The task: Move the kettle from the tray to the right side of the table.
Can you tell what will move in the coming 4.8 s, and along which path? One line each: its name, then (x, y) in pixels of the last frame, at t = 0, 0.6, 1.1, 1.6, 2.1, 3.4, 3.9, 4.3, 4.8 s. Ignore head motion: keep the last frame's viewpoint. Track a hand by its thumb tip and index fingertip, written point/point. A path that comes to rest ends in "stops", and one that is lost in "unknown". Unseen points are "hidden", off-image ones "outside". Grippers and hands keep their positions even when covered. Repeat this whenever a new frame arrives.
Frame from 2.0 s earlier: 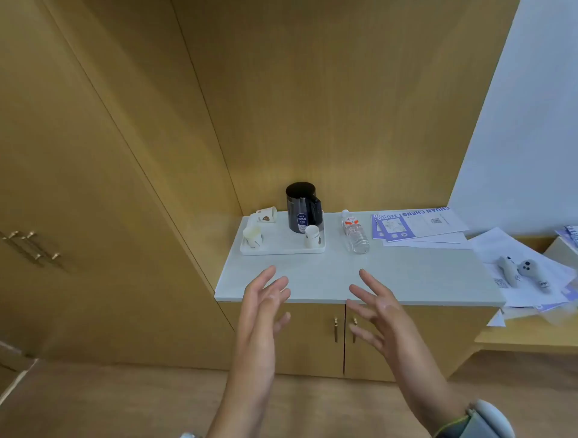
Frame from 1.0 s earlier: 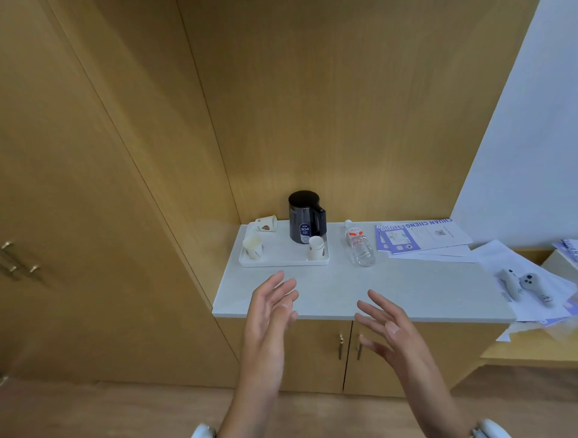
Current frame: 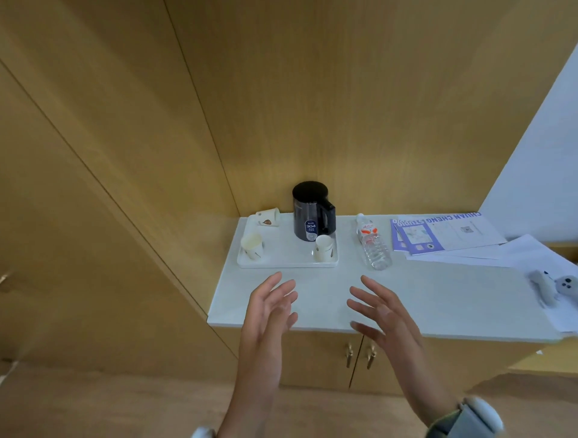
left hand: (285, 297)/(284, 273) (290, 254)/(291, 238) (295, 228)/(299, 218) (299, 223)/(302, 213) (287, 191)/(295, 186) (294, 178)/(296, 181) (297, 185)/(299, 185) (303, 191)/(300, 188) (302, 184)/(297, 181)
right hand: (380, 305)/(362, 281) (367, 265)/(353, 247) (355, 242)/(346, 226) (368, 218)/(359, 208) (350, 199)/(347, 195) (334, 203)/(326, 210) (342, 204)/(331, 208) (338, 199)/(328, 203) (337, 193)/(330, 196)

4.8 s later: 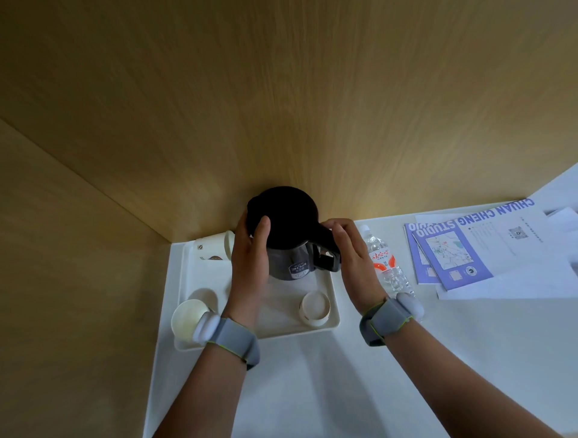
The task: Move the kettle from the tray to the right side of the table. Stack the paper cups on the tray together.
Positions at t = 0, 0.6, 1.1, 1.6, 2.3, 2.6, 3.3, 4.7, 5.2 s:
black electric kettle: (287, 231) (334, 221) (412, 236) (493, 270) (534, 332) (524, 338) (516, 337) stops
left hand: (265, 217)/(255, 203) (320, 211)/(304, 188) (414, 231)/(397, 197) (508, 266)/(502, 232) (558, 331)/(557, 298) (538, 331)/(534, 300) (526, 331)/(526, 305) (358, 251)/(349, 224) (296, 257)/(287, 230)
right hand: (335, 229)/(322, 234) (399, 232)/(381, 230) (510, 257)/(479, 249) outside/(573, 300) outside outside outside (536, 261)/(515, 235) (421, 245)/(399, 227)

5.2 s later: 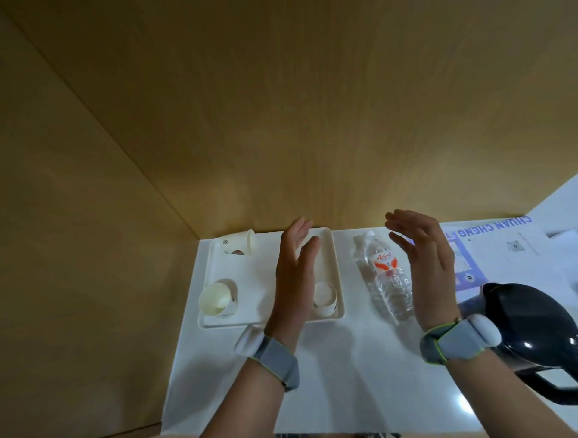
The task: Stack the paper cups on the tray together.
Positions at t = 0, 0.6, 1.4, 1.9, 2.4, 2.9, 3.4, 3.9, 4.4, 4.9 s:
white paper cup: (324, 298) (324, 298) (324, 298) (326, 298) (326, 288) (325, 282) (316, 285) (302, 276) (299, 283) (300, 283)
left hand: (313, 239)/(306, 219) (300, 254)/(294, 235) (312, 286)/(311, 277) (316, 286)/(321, 285) (310, 283)/(315, 288) (316, 285)/(304, 277) (315, 296)/(296, 264) (294, 294)/(288, 267) (291, 303)/(287, 277) (283, 296)/(275, 271)
right hand: (415, 231)/(397, 216) (379, 254)/(361, 246) (354, 297)/(339, 293) (349, 297)/(339, 289) (341, 297)/(340, 290) (334, 302)/(336, 295) (337, 280)/(333, 271) (326, 270)/(315, 262) (324, 278)/(312, 273) (331, 269)/(321, 259)

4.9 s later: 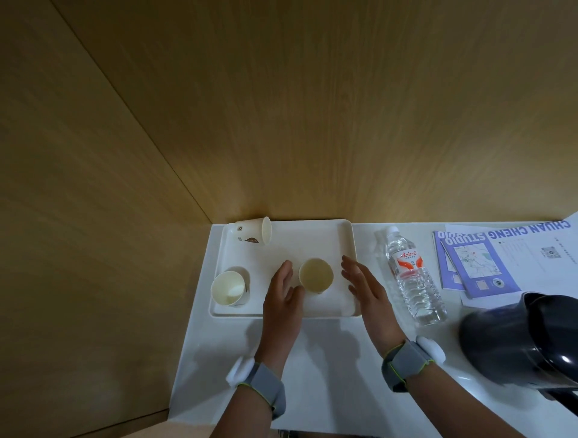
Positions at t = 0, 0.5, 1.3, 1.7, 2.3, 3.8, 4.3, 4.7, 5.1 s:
white paper cup: (229, 288) (229, 288) (229, 288) (229, 288) (229, 288) (305, 253) (312, 256) (315, 261) (317, 270)
left hand: (297, 290)/(289, 263) (276, 277)/(267, 249) (213, 300)/(202, 274) (213, 308)/(201, 283) (218, 303)/(208, 284) (288, 258)/(288, 235) (296, 261)/(295, 238) (299, 265)/(296, 243) (305, 268)/(298, 249)
right hand: (354, 265)/(340, 254) (325, 247)/(311, 232) (269, 276)/(257, 269) (259, 279)/(247, 274) (252, 279)/(241, 274) (360, 246)/(330, 240) (367, 252)/(336, 244) (369, 256)/(340, 251) (362, 264)/(335, 259)

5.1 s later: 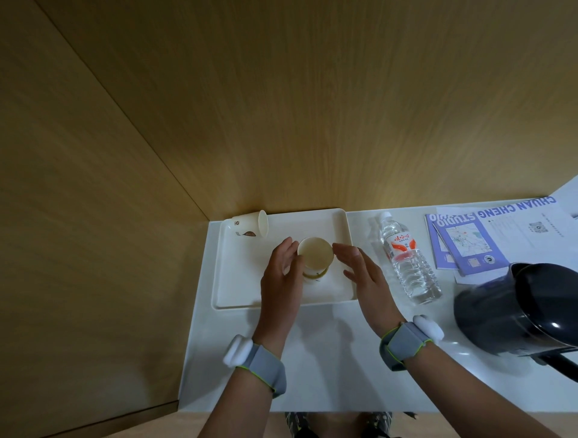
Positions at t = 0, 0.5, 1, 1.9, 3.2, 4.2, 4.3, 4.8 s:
white paper cup: (250, 225) (250, 225) (250, 225) (250, 225) (254, 224) (243, 215) (245, 214) (273, 218)
left hand: (302, 254)/(295, 237) (300, 263)/(291, 247) (290, 255)/(284, 240) (248, 229)/(242, 218) (252, 225)/(242, 210) (248, 229)/(227, 205) (253, 225)/(229, 201) (277, 226)/(256, 204)
right hand: (355, 245)/(330, 244) (348, 251)/(325, 251) (343, 238)/(322, 237) (278, 194)/(272, 211) (265, 194)/(260, 206) (273, 185)/(258, 199) (277, 184)/(261, 198) (317, 198)/(286, 204)

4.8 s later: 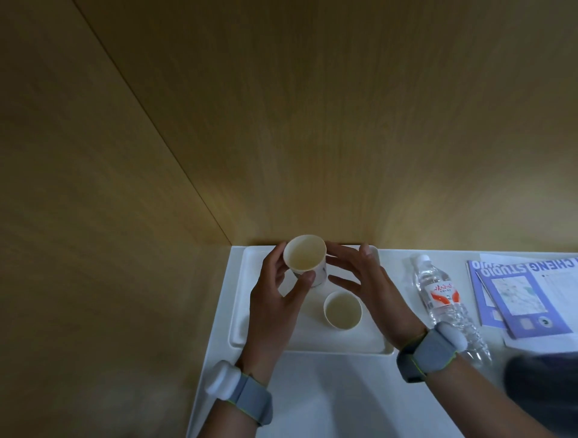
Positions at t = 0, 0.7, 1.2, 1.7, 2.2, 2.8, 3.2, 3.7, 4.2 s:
white paper cup: (342, 311) (342, 311) (342, 311) (342, 311) (342, 311) (337, 314) (343, 317) (354, 341) (366, 378)
white paper cup: (342, 310) (342, 310) (342, 310) (342, 310) (342, 310) (338, 312) (344, 316) (356, 340) (367, 377)
white paper cup: (306, 258) (342, 286) (345, 297) (344, 303) (341, 308) (341, 311) (347, 315) (360, 341) (370, 378)
left hand: (312, 271)/(289, 243) (354, 305)/(325, 266) (352, 311)/(327, 274) (348, 312)/(328, 283) (345, 317)/(327, 290) (346, 319)/(327, 292) (351, 326)/(332, 294) (361, 356)/(340, 316) (372, 398)/(353, 352)
right hand: (361, 245)/(323, 245) (403, 288)/(362, 274) (397, 298)/(363, 284) (395, 301)/(361, 291) (388, 306)/(358, 298) (387, 310)/(358, 301) (395, 314)/(363, 304) (418, 348)/(378, 330) (442, 390)/(389, 368)

